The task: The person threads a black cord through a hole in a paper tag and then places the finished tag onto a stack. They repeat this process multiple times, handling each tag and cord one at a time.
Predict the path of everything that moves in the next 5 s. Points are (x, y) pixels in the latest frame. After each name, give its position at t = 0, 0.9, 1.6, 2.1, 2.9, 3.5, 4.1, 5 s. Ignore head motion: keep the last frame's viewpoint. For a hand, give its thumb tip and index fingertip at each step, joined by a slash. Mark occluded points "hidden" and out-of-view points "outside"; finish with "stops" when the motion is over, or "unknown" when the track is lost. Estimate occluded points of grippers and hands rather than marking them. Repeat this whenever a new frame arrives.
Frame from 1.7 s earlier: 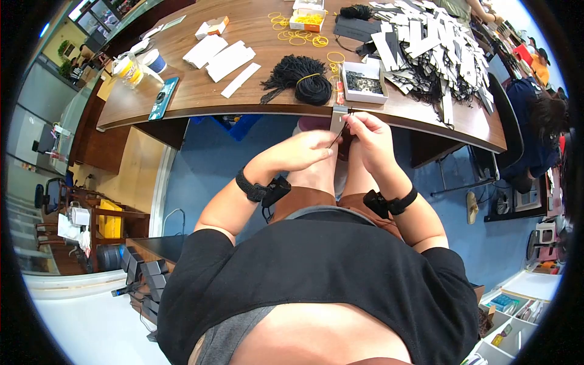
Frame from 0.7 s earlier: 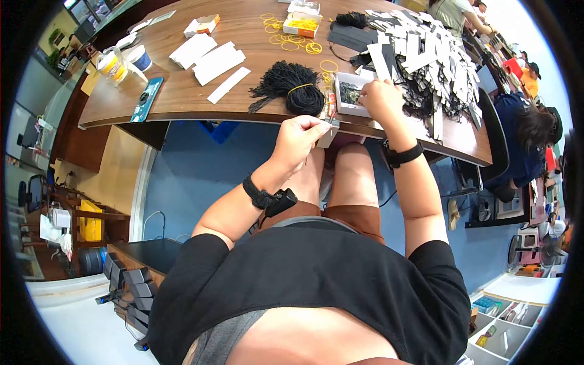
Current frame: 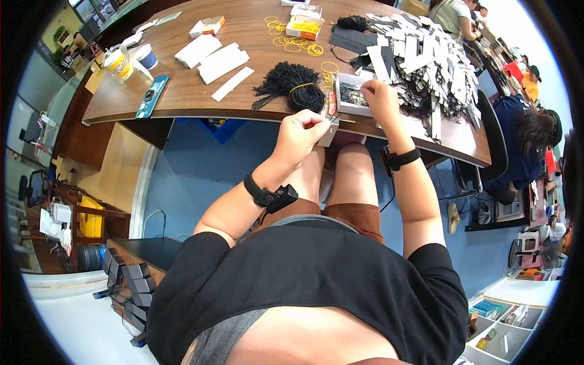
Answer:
black cord: (333, 119) (334, 118) (325, 122) (326, 130) (331, 135) (332, 137) (325, 146) (329, 141)
small safety pin: (360, 89) (340, 116) (330, 122) (331, 127) hidden hidden hidden hidden
left hand: (328, 123)/(329, 124) (326, 126)/(329, 124) (322, 127)/(326, 128) (322, 131)/(324, 135) (320, 127)/(320, 132) (334, 143)/(334, 138) (328, 150)/(327, 148) (333, 145)/(333, 142)
right hand: (364, 89)/(365, 87) (349, 114)/(342, 101) (331, 127)/(326, 122) (340, 131)/(331, 114) (350, 145)/(350, 140) (343, 141)/(343, 136) (339, 143)/(336, 151) (337, 145)/(339, 143)

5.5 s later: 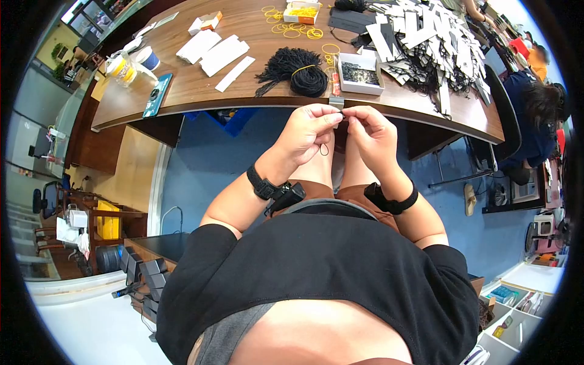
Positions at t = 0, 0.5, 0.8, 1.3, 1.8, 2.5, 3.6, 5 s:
paper tag: (329, 114) (329, 114) (329, 114) (329, 114) (329, 114) (329, 114) (323, 113) (325, 133)
black cord: (325, 149) (349, 115) (351, 116) (346, 113) (332, 125) (337, 128) (331, 121) (342, 120)
left hand: (336, 115)/(339, 114) (342, 120)/(346, 116) (342, 120)/(345, 118) (325, 116)/(326, 116) (330, 123)/(329, 126) (333, 120)/(333, 120) (332, 125)/(335, 128) (322, 141)/(323, 145)
right hand: (348, 121)/(346, 114) (356, 119)/(359, 118) (360, 118)/(357, 119) (361, 117)/(359, 115) (334, 127)/(336, 127) (339, 132)/(339, 136) (340, 116)/(339, 106) (355, 111)/(351, 114)

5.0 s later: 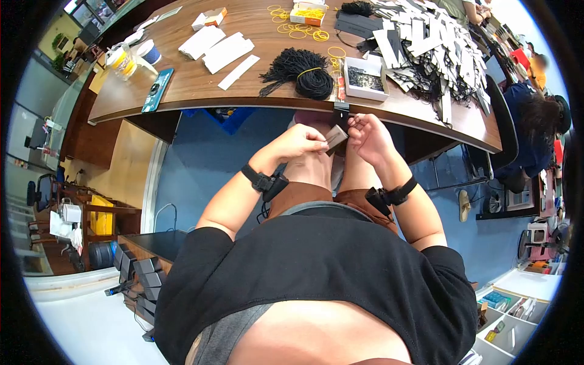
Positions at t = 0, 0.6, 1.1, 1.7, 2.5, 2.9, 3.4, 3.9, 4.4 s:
paper tag: (334, 138) (348, 126) (342, 131) (336, 136) (438, 60) hidden hidden hidden hidden
paper tag: (238, 72) (238, 72) (238, 72) (238, 72) (241, 67) (314, 102) (339, 130) (333, 124) (339, 119)
black cord: (347, 125) (357, 115) (364, 114) (372, 112) hidden hidden hidden hidden hidden
left hand: (326, 145)/(326, 148) (324, 123)/(326, 129) (329, 120)/(340, 121) (333, 141)/(337, 142) (240, 78)/(230, 77) (300, 110)/(301, 108) (334, 131)/(331, 133) (331, 124)/(325, 124) (317, 112)/(322, 122)
right hand: (360, 116)/(356, 119) (380, 110)/(377, 112) (338, 127)/(336, 115) (393, 98)/(384, 98) (426, 58)/(440, 49) (337, 120)/(339, 106) (345, 127)/(347, 126) (336, 98)/(341, 102) (327, 83)/(328, 83)

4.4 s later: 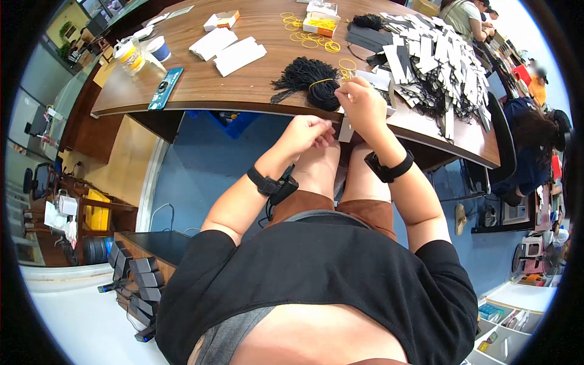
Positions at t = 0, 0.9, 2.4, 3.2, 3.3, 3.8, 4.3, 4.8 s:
black cord: (335, 102) (343, 157) (338, 137) (353, 118) (354, 118) (356, 120) (351, 126) (351, 127)
left hand: (328, 122)/(331, 132) (357, 127)/(364, 139) (346, 124)/(351, 126) (350, 121)/(354, 122) (351, 122)/(355, 123) (353, 124)/(359, 125) (351, 130)/(354, 132) (344, 135)/(346, 140)
right hand: (339, 95)/(341, 95) (364, 118)/(360, 118) (380, 93)/(383, 91) (371, 119)/(362, 108) (371, 119)/(363, 108) (371, 122)/(363, 111) (357, 131)/(353, 130) (357, 130)/(354, 116)

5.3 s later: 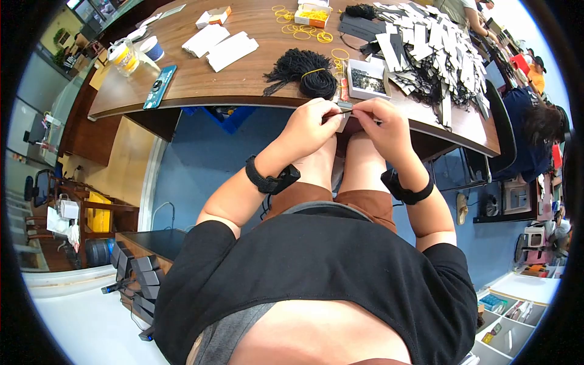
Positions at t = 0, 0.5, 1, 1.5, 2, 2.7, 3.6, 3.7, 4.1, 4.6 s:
black cord: (345, 112) (348, 123) (339, 126) (342, 128) (336, 129) (339, 126) (348, 119) (349, 121) (355, 123) (358, 126)
left hand: (339, 117)/(337, 118) (347, 128)/(350, 129) (343, 129)/(342, 126) (339, 127)/(343, 129) (341, 131)/(343, 126) (348, 130)/(348, 123) (344, 120)/(346, 122) (343, 121)/(345, 123) (347, 125)/(349, 124) (351, 127)/(353, 126)
right hand: (356, 116)/(357, 108) (355, 127)/(356, 120) (350, 125)/(353, 123) (346, 127)/(349, 120) (352, 122)/(352, 131) (358, 118)/(356, 131) (353, 129)/(354, 121) (354, 125)/(356, 121) (361, 126)/(364, 125) (377, 125)/(370, 123)

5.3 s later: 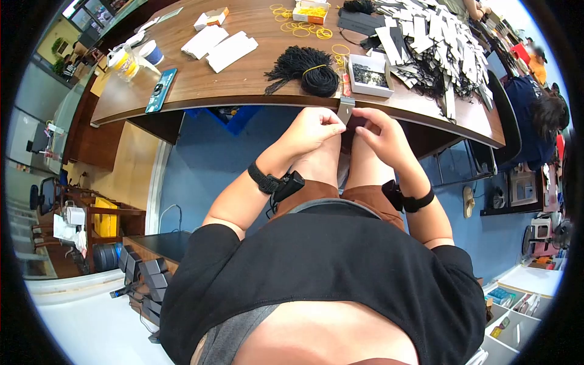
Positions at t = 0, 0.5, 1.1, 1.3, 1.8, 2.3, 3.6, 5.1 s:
paper tag: (345, 113) (345, 113) (345, 113) (345, 113) (345, 113) (345, 117) (339, 136) (347, 127)
black cord: (350, 129) (354, 133) (350, 128) (347, 114) (346, 122) (344, 117) (345, 124) (376, 106)
left hand: (345, 128)/(344, 129) (339, 117)/(335, 119) (348, 129)/(343, 129) (339, 112)/(335, 113) (346, 118)/(346, 118) (343, 124)/(340, 123) (336, 135)/(336, 139) (346, 135)/(353, 126)
right hand: (358, 126)/(356, 117) (356, 126)/(356, 126) (354, 126)/(355, 124) (354, 114)/(357, 113) (348, 122)/(347, 124) (353, 113)/(352, 105) (350, 115)/(349, 116) (391, 94)/(389, 95)

